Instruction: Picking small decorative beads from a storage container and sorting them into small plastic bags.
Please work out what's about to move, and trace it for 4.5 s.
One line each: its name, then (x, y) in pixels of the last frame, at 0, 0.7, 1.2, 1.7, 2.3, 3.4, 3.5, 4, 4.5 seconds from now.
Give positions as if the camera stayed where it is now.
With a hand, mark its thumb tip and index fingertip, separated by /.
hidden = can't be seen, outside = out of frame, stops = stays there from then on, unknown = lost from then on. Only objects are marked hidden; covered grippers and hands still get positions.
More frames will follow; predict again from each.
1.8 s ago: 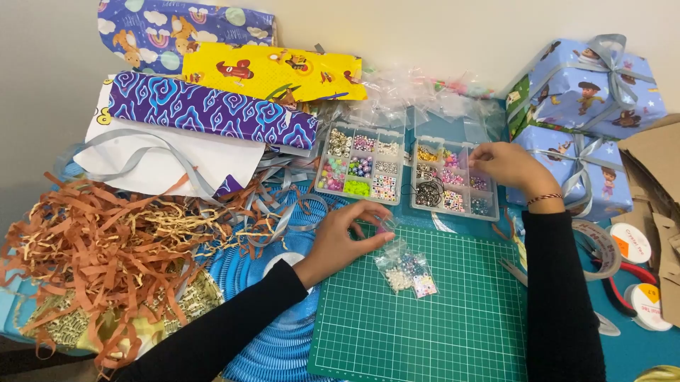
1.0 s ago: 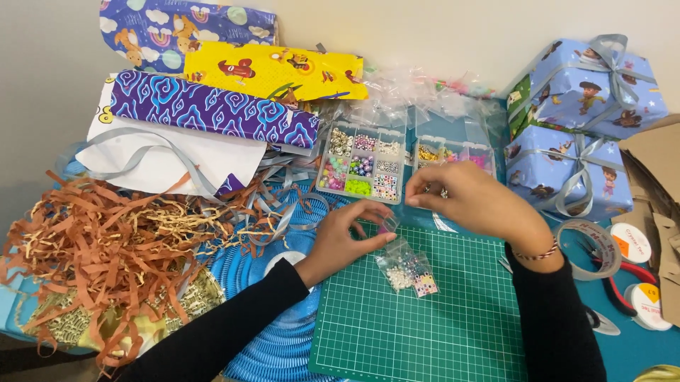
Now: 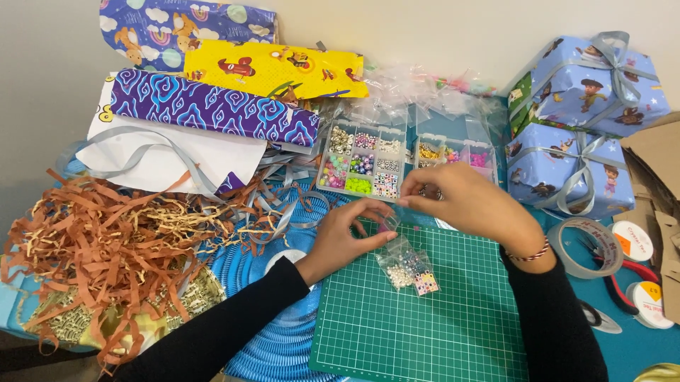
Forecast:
small clear zip bag of pink beads: (387, 224) (387, 225) (390, 228) (406, 242) (416, 260) (419, 285) (416, 285) (422, 295) (414, 301)
left hand: (394, 238)/(390, 211) (394, 234)/(392, 215) (395, 241)/(393, 211) (409, 263)/(419, 229) (422, 284)/(430, 247) (420, 281)/(420, 293) (419, 284)/(423, 288) (419, 310)/(436, 290) (421, 310)/(426, 302)
right hand: (405, 204)/(405, 207) (489, 205)/(474, 219) (484, 232)/(475, 226) (456, 247)/(450, 248) (434, 278)/(434, 271) (434, 278)/(438, 269) (431, 279)/(430, 280) (438, 294)/(430, 287) (455, 317)/(432, 301)

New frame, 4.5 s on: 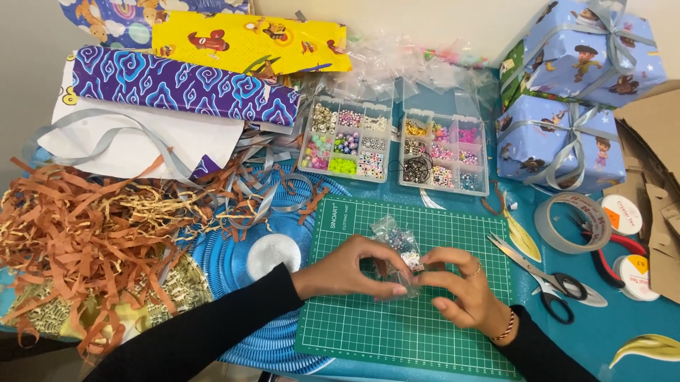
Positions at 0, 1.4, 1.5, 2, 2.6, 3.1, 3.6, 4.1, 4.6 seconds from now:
small clear zip bag of pink beads: (398, 282) (396, 265) (394, 264) (393, 265) (395, 265) (394, 263) (394, 261) (384, 219) (378, 210)
long clear empty plastic bag: hidden hidden hidden hidden (472, 98) (472, 98) (472, 98) (444, 134) (425, 138)
left hand: (404, 291)/(410, 283) (404, 289)/(414, 262) (405, 288)/(414, 261) (405, 288)/(413, 262) (406, 287)/(414, 263) (406, 281)/(415, 264) (406, 281)/(412, 259) (389, 235)/(384, 204) (387, 223)/(379, 194)
right hand: (439, 297)/(417, 281) (470, 136)/(454, 142) (470, 135)/(455, 136) (468, 138)/(459, 140) (471, 139)/(459, 146) (465, 139)/(462, 145) (464, 139)/(462, 138) (450, 127)/(444, 121) (379, 196)/(372, 195)

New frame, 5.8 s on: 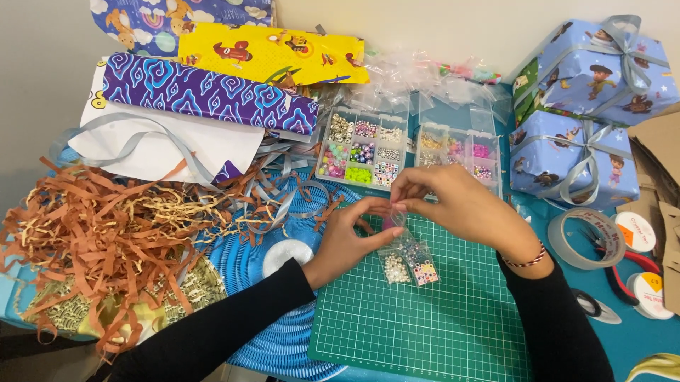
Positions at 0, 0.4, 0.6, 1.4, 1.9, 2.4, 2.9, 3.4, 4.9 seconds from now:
long clear empty plastic bag: (444, 151) (444, 151) (444, 151) (444, 151) (445, 182) (441, 180) (445, 180) (443, 182) (475, 111)
right hand: (400, 206)/(391, 204) (401, 208)/(394, 204) (406, 208)/(399, 206) (404, 207)/(399, 203) (459, 187)/(507, 221) (473, 166)/(487, 185) (468, 179)/(481, 187) (467, 156)/(488, 185) (495, 118)/(534, 66)

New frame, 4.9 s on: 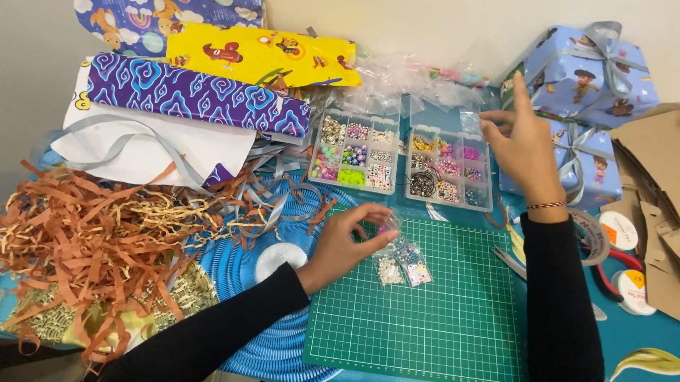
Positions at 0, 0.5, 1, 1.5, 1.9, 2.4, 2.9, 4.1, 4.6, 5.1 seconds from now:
small clear zip bag of pink beads: (388, 226) (384, 239) (386, 243) (382, 252) (378, 254) (382, 263) (396, 257) (398, 250) (394, 253) (393, 256)
long clear empty plastic bag: (465, 115) (459, 85) stops
left hand: (392, 235)/(393, 214) (378, 222)/(394, 214) (385, 226)/(401, 216) (396, 269)/(414, 232) (393, 291)/(406, 230) (399, 292)/(388, 260) (391, 270)/(406, 249) (396, 260)/(410, 236) (400, 267)/(410, 236) (400, 270)/(410, 242)
right hand: (485, 122)/(522, 72) (401, 227)/(408, 233) (404, 236)/(407, 246) (402, 256)/(405, 260) (391, 260)/(389, 263) (380, 265)/(380, 266) (412, 257)/(416, 257) (475, 156)/(465, 152) (474, 152)/(470, 151) (472, 149)/(466, 157)

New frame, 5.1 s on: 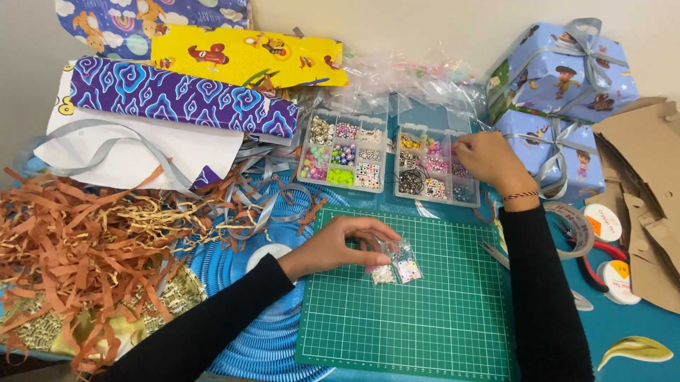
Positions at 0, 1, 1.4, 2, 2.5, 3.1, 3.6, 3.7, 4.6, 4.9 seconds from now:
small clear zip bag of pink beads: (381, 254) (382, 254) (384, 249) (385, 249) (384, 248) (383, 250) (381, 249) (383, 248) (367, 220) (368, 218)
left hand: (388, 267)/(398, 239) (387, 266)/(399, 240) (389, 261)/(398, 232) (390, 261)/(397, 234) (389, 256)/(397, 233) (388, 253)/(397, 232) (389, 256)/(397, 232) (387, 255)/(396, 232) (380, 229)/(376, 198) (381, 231)/(374, 199)
right hand: (458, 145)/(453, 153) (457, 151)/(452, 156) (455, 150)/(451, 156) (454, 151)/(447, 157) (455, 155)/(450, 158) (458, 153)/(451, 156) (457, 150)/(454, 153) (457, 149)/(455, 152) (386, 194)/(378, 199) (372, 202)/(369, 205)

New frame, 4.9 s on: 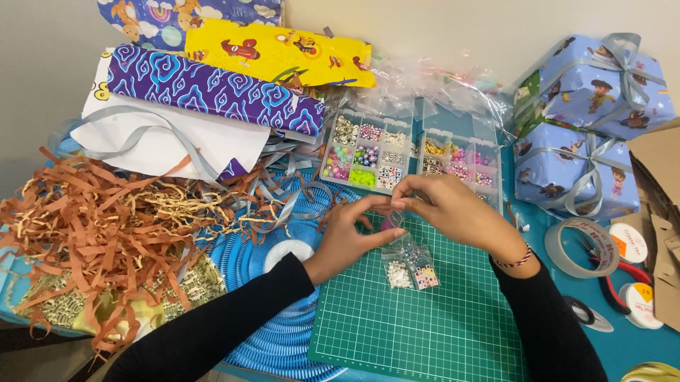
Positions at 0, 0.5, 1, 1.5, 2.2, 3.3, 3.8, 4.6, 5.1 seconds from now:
right hand: (396, 204)/(393, 208) (397, 207)/(393, 210) (401, 207)/(394, 208) (408, 204)/(402, 204) (407, 215)/(403, 209) (455, 166)/(450, 172) (488, 157)/(474, 157) (475, 159)/(473, 167) (482, 150)/(481, 159)

